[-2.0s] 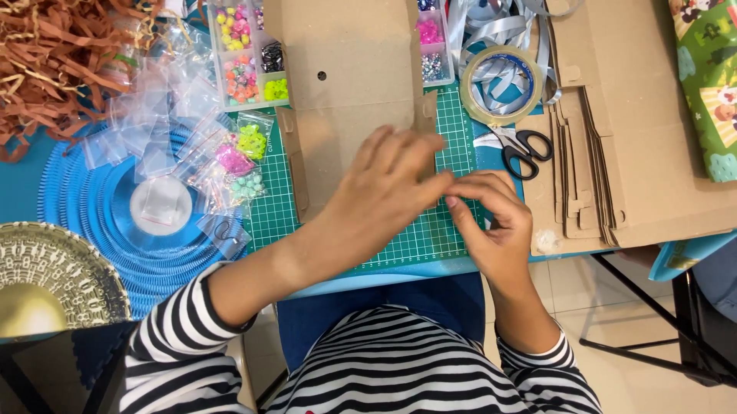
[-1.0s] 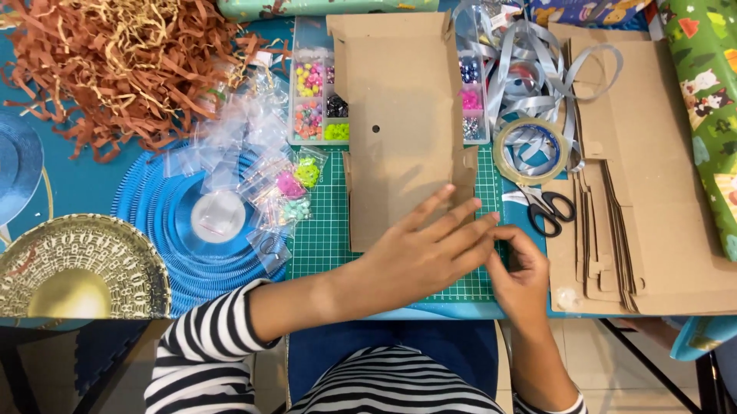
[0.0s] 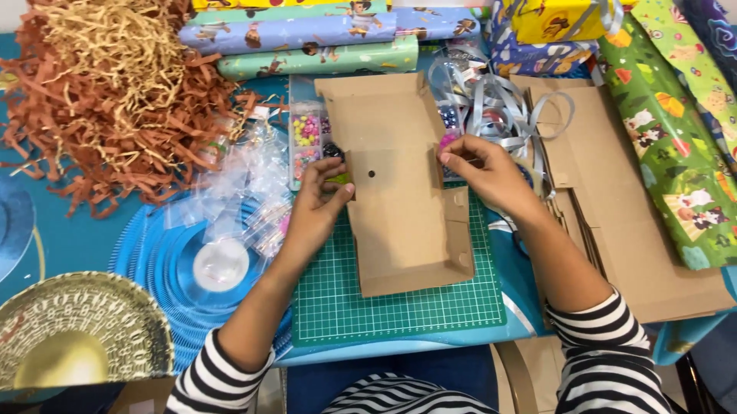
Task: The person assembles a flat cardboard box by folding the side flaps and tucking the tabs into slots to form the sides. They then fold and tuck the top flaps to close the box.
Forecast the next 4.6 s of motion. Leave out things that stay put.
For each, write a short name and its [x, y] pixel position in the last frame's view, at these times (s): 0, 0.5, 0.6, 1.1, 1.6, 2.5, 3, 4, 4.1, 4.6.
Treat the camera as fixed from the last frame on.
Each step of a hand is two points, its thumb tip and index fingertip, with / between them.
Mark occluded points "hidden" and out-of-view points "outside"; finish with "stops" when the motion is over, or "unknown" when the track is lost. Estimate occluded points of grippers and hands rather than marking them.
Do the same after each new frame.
brown cardboard box with hinged lid: [394, 184] [402, 191] [405, 193] [413, 183] [410, 191] [402, 190] stops
left hand: [350, 185]/[336, 158] [347, 188]/[339, 158] [361, 219]/[343, 158] [365, 214]/[354, 172] [360, 205]/[352, 180] [360, 204]/[347, 214] [352, 209]/[357, 216] [361, 212]/[361, 221] stops
right hand: [443, 157]/[439, 153] [451, 190]/[460, 144] [457, 189]/[465, 141] [463, 222]/[477, 152] [476, 187]/[495, 152] [370, 206]/[363, 205] [370, 209]/[365, 207] [369, 218]/[365, 211] [367, 221]/[363, 212] [371, 216]/[362, 211]

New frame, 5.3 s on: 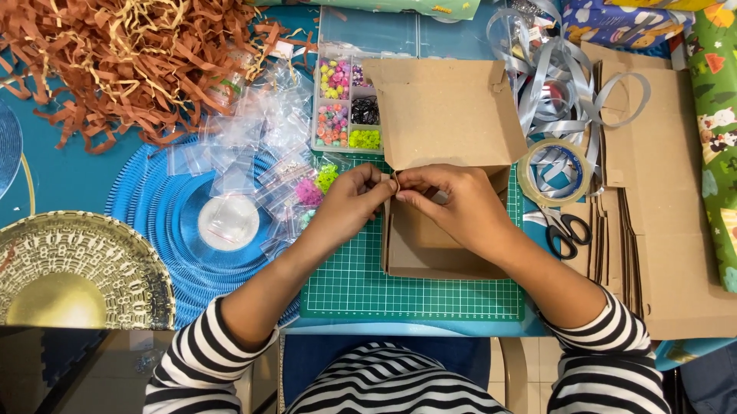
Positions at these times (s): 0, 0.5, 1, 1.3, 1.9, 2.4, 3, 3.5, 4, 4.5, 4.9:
brown cardboard box with hinged lid: [446, 167] [446, 167] [446, 165] [444, 167] [443, 169] [443, 177] [438, 173] [431, 167] [429, 166] [435, 168] [434, 172]
left hand: [391, 186]/[389, 193] [396, 183]/[389, 190] [385, 182]/[385, 189] [386, 185]/[382, 188] [399, 186]/[381, 194] [390, 196]/[371, 209] [385, 174]/[373, 194] [414, 191]/[380, 189] [488, 170]/[475, 177] [492, 188]/[480, 189] [486, 189]/[475, 193]
right hand: [405, 192]/[397, 177] [406, 191]/[396, 176] [405, 187]/[399, 178] [401, 193]/[396, 180] [408, 201]/[400, 198] [511, 162]/[508, 161] [501, 200]/[508, 175] [496, 196]/[498, 174] [497, 191]/[495, 172] [491, 190]/[494, 180] [487, 192]/[495, 182]

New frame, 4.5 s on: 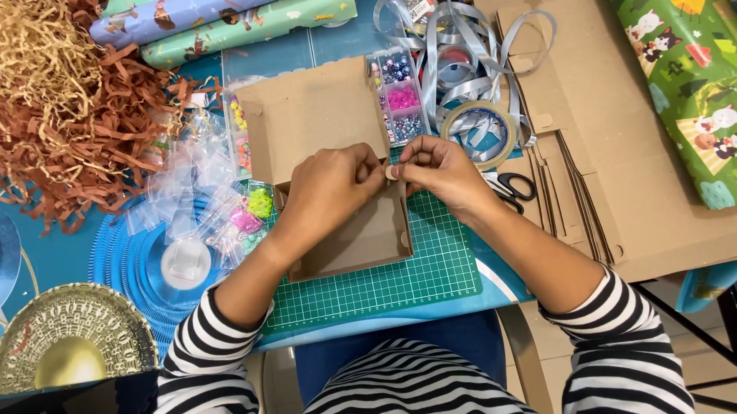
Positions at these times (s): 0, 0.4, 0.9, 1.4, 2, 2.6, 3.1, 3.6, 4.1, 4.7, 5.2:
left hand: [380, 172]/[375, 176] [377, 174]/[373, 181] [376, 175]/[371, 183] [378, 174]/[373, 183] [375, 171]/[373, 181] [371, 187]/[374, 178] [378, 181]/[378, 184] [375, 184]/[380, 185] [371, 187]/[379, 170] [376, 188]/[379, 184] [290, 183]/[280, 191]
right hand: [396, 173]/[399, 161] [395, 175]/[402, 164] [401, 177]/[398, 164] [390, 181]/[392, 168] [397, 179]/[394, 167] [394, 181]/[393, 166] [394, 177]/[396, 160] [395, 176]/[396, 160] [392, 182]/[394, 164] [391, 173]/[395, 172] [396, 160]/[411, 175]

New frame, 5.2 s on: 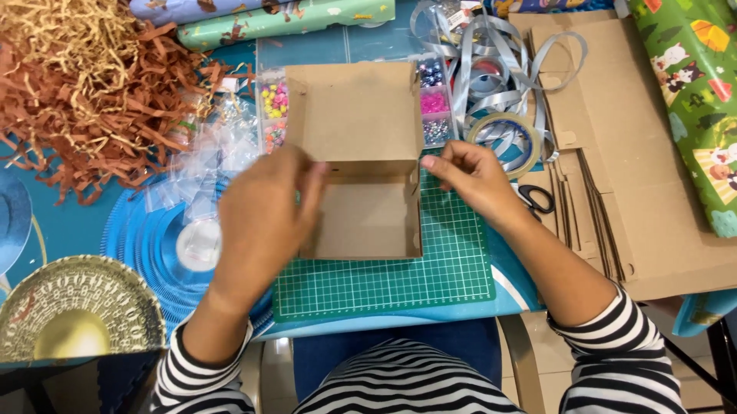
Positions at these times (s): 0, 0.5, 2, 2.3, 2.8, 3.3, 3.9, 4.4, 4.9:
brown cardboard box with hinged lid: [357, 163] [366, 163] [374, 178] [376, 170] [358, 185] [344, 188] [340, 184] [390, 201] [418, 216]
left hand: [329, 171]/[316, 178] [318, 182]/[306, 206] [321, 177]/[300, 136] [311, 174]/[295, 131] [294, 169]/[284, 140] [292, 174]/[284, 147] [279, 172]/[272, 164] [356, 282]/[340, 252] [381, 280]/[362, 267]
right hand: [425, 160]/[438, 176] [422, 173]/[437, 192] [423, 170]/[427, 127] [431, 162]/[434, 124] [367, 133]/[360, 111] [262, 117]/[250, 134] [281, 179]/[271, 169] [362, 243]/[360, 240] [381, 279]/[383, 270]

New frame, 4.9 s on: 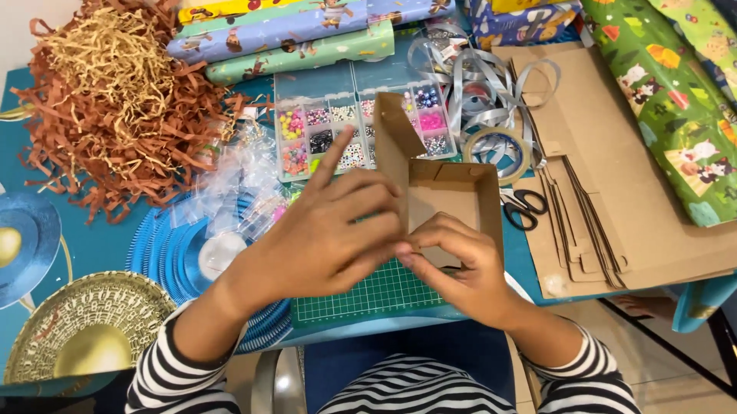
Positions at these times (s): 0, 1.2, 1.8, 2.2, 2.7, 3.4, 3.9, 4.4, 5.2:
brown cardboard box with hinged lid: [433, 195] [421, 211] [417, 212] [417, 205] [414, 200] [405, 201] [367, 200] [374, 182] [382, 195]
left hand: [406, 245]/[387, 239] [365, 258]/[372, 268] [343, 263]/[360, 274] [344, 263]/[366, 273] [380, 255]/[384, 249] [412, 315]/[366, 231] [329, 210]/[283, 180] [420, 203]/[388, 173] [433, 171]/[431, 166]
right hand: [402, 258]/[403, 250] [378, 287]/[388, 280] [368, 291]/[376, 283] [373, 278]/[378, 275] [383, 268]/[384, 257] [391, 271]/[382, 270] [423, 166]/[451, 126] [442, 140]/[453, 121] [443, 162]/[441, 158]

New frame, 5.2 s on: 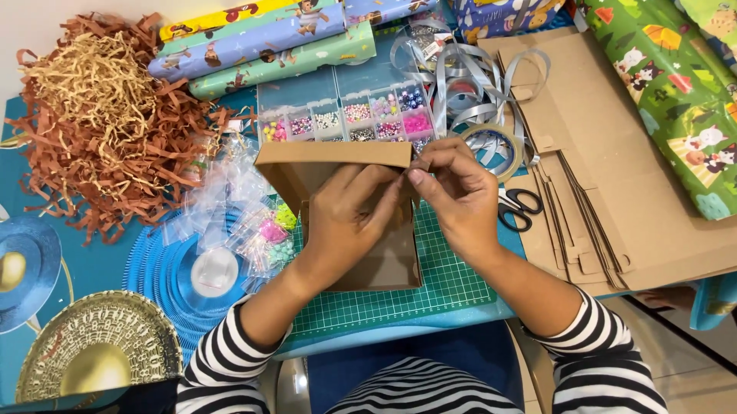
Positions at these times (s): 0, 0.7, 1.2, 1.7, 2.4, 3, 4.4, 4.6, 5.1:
brown cardboard box with hinged lid: [351, 209] [345, 210] [343, 206] [354, 199] [350, 208] [348, 235] [351, 242] [356, 248] [358, 249]
left hand: [400, 183]/[398, 178] [413, 175]/[400, 165] [396, 164]/[392, 158] [385, 204]/[393, 163] [275, 179]/[254, 147] [282, 241]/[277, 224] [291, 268]/[265, 241] [296, 284]/[300, 277] [300, 286]/[307, 286]
right hand: [413, 171]/[412, 167] [412, 167]/[418, 164] [405, 169]/[412, 161] [422, 142]/[434, 141] [420, 140]/[422, 112] [442, 227]/[441, 215] [432, 267]/[427, 258] [434, 280]/[429, 277] [422, 282]/[420, 287]

